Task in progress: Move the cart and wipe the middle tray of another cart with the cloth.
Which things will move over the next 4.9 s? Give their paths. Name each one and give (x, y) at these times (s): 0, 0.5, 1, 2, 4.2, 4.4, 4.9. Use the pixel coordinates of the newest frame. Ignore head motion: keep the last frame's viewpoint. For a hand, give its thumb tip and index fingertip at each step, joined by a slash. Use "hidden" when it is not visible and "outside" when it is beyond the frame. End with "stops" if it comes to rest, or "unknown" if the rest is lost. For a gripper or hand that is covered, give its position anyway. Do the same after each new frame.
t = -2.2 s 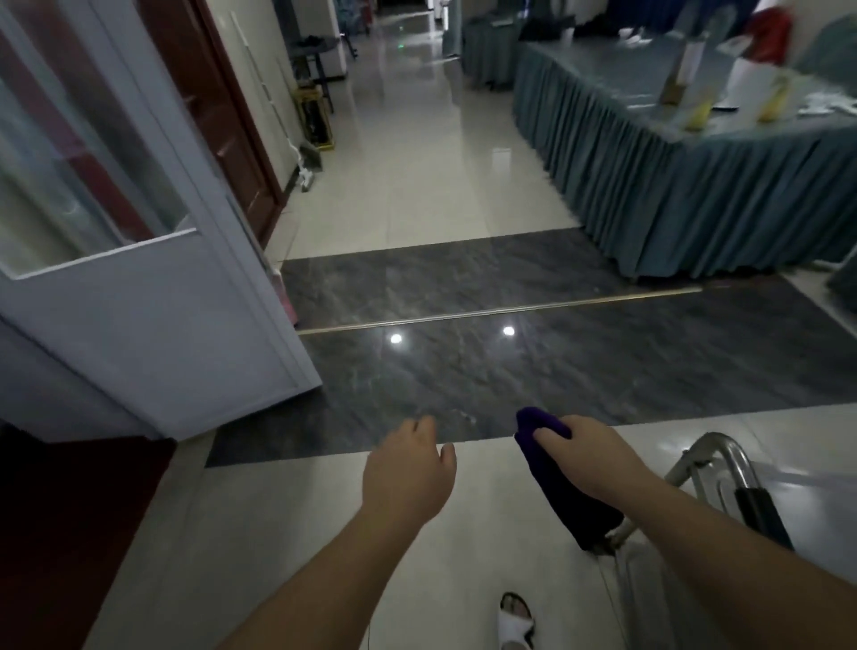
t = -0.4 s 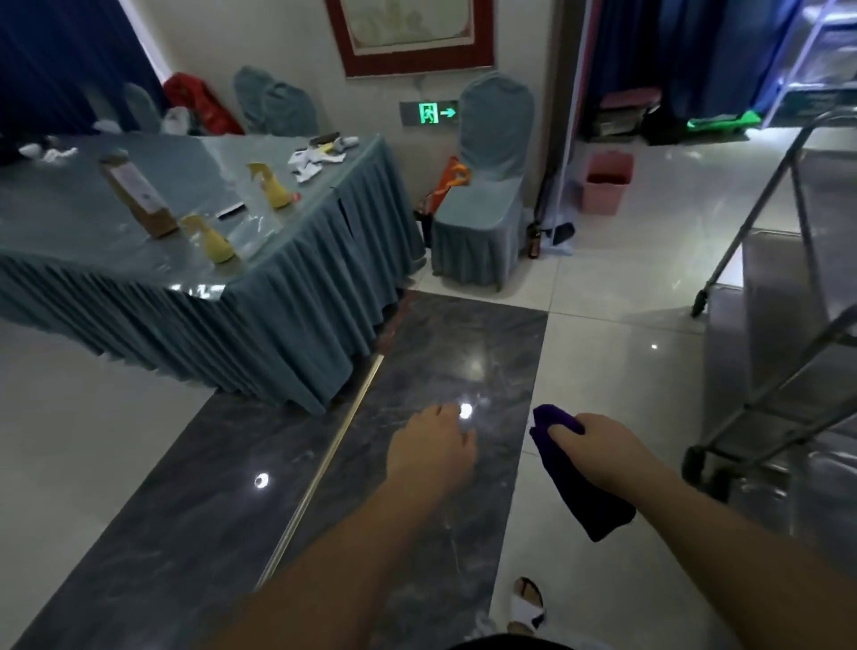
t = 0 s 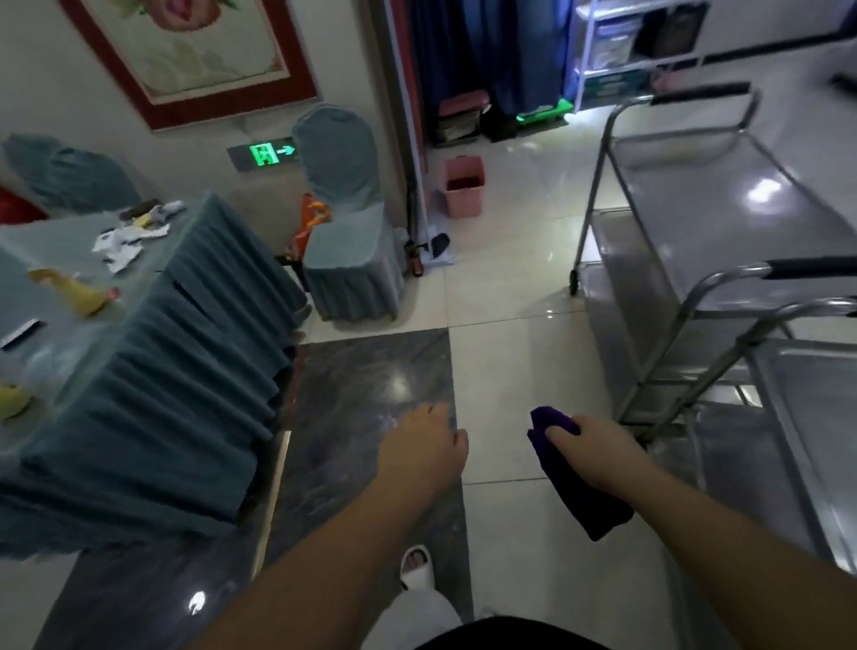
dark purple cloth: (576, 480) (624, 437) (664, 458) (635, 469) (715, 500) (741, 604) (685, 464)
left hand: (460, 427)/(448, 417) (543, 340)/(542, 331) (634, 355)/(636, 351) (637, 416)/(640, 411) (677, 426)/(674, 428) stops
right hand: (551, 430)/(563, 452) (632, 397)/(630, 419) (691, 430)/(680, 445) (666, 464)/(649, 468) (707, 487)/(728, 493) (740, 586)/(764, 608) (666, 450)/(685, 450)

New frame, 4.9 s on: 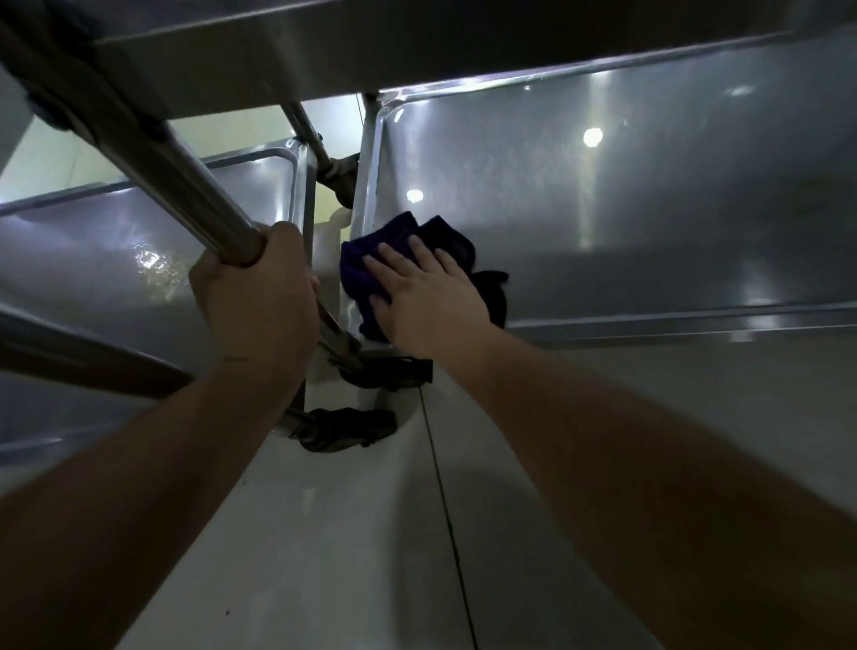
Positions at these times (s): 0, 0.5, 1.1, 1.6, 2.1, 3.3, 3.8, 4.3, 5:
dark purple cloth: (408, 261) (782, 246) (400, 215) (588, 260) (652, 259) outside (855, 191) (825, 131) (611, 181)
left hand: (286, 236)/(280, 237) (288, 234)/(285, 237) (291, 244)/(284, 242) (289, 239)/(292, 249) (334, 296)/(318, 303) (574, 273)/(546, 242) (571, 276)/(543, 245) (576, 275)/(546, 238) (580, 276)/(550, 240)
right hand: (374, 298)/(370, 259) (744, 255)/(770, 222) (365, 238)/(359, 201) (578, 297)/(547, 262) (638, 296)/(606, 254) outside (808, 191)/(803, 165) (793, 135)/(785, 115) (597, 203)/(573, 177)

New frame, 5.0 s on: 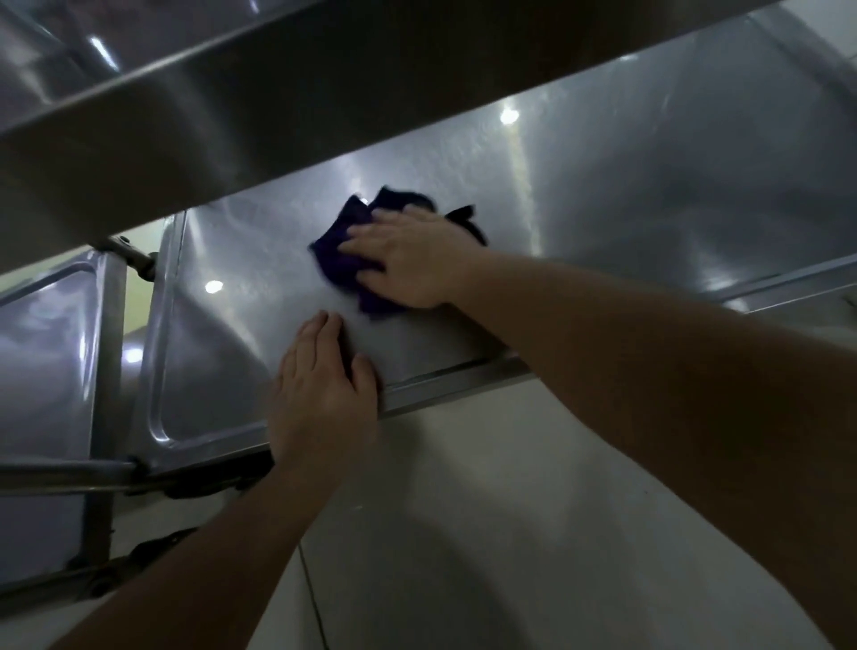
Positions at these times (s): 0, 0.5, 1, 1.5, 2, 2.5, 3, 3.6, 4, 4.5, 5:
dark purple cloth: (379, 241) (809, 119) (562, 272) outside (551, 270) (592, 269) (631, 156) (436, 362) (475, 437) outside hidden
left hand: (356, 353)/(329, 317) (355, 353)/(327, 320) (359, 355)/(329, 325) (360, 357)/(331, 320) (362, 361)/(330, 321) (360, 359)/(330, 322) (356, 356)/(329, 319) (344, 352)/(330, 320) (342, 394)/(343, 380) outside unknown
right hand: (361, 271)/(347, 242) (763, 131)/(783, 100) (532, 320)/(526, 266) (803, 162)/(842, 131) (531, 314)/(522, 262) (539, 309)/(558, 254) (569, 174)/(606, 137) (426, 395)/(438, 362) (436, 437)/(487, 421) outside unknown

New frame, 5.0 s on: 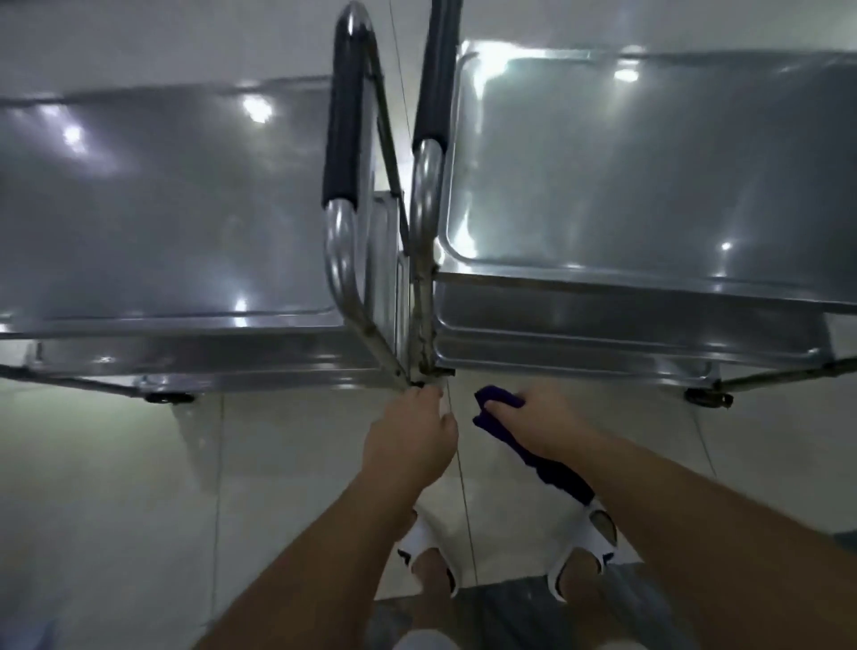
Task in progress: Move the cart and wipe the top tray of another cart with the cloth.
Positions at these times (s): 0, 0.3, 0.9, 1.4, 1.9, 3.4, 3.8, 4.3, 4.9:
dark purple cloth: (522, 442) (450, 396) (418, 293) outside outside outside outside outside outside
left hand: (447, 408)/(440, 391) (392, 372)/(382, 374) (43, 423)/(4, 319) outside outside outside outside outside outside
right hand: (485, 400)/(505, 424) (419, 375)/(459, 386) (211, 201)/(381, 261) unknown

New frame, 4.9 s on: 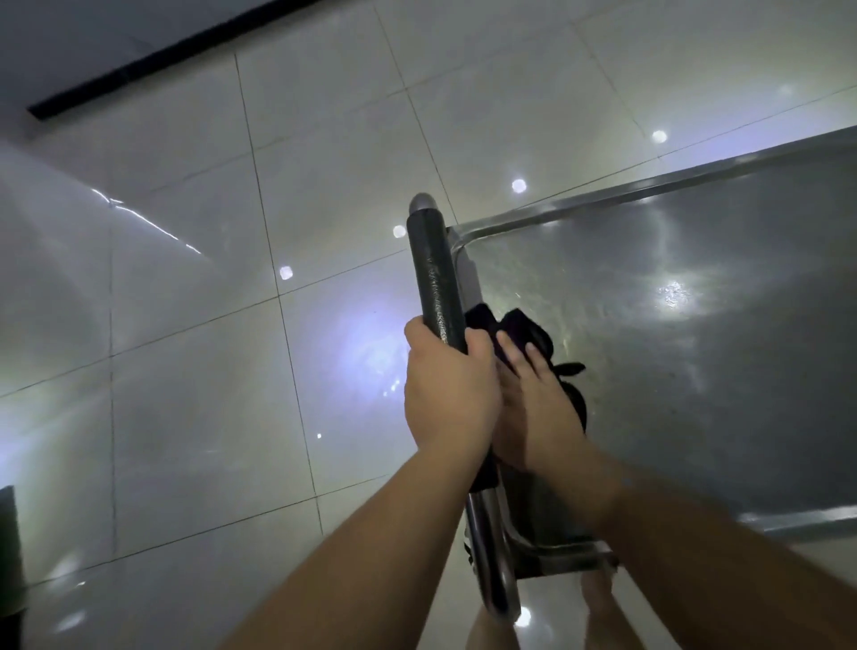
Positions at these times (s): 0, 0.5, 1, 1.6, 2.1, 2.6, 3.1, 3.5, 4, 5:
dark purple cloth: (522, 362) (510, 275) (590, 348) (688, 391) (696, 249) (822, 392) (791, 214) (822, 255) outside (769, 345)
left hand: (464, 325)/(440, 325) (465, 328)/(437, 322) (464, 334)/(442, 330) (463, 335)/(436, 333) (466, 344)/(439, 333) (464, 343)/(435, 335) (469, 347)/(448, 339) (470, 341)/(444, 331) (464, 344)/(435, 335) (461, 342)/(432, 330)
right hand: (474, 410)/(463, 362) (482, 317)/(478, 279) (572, 395)/(555, 354) (669, 444)/(648, 393) (670, 277)/(657, 242) (803, 440)/(773, 389) (767, 233)/(756, 199) (790, 280)/(778, 242) (815, 462)/(824, 417) (716, 353)/(735, 320)

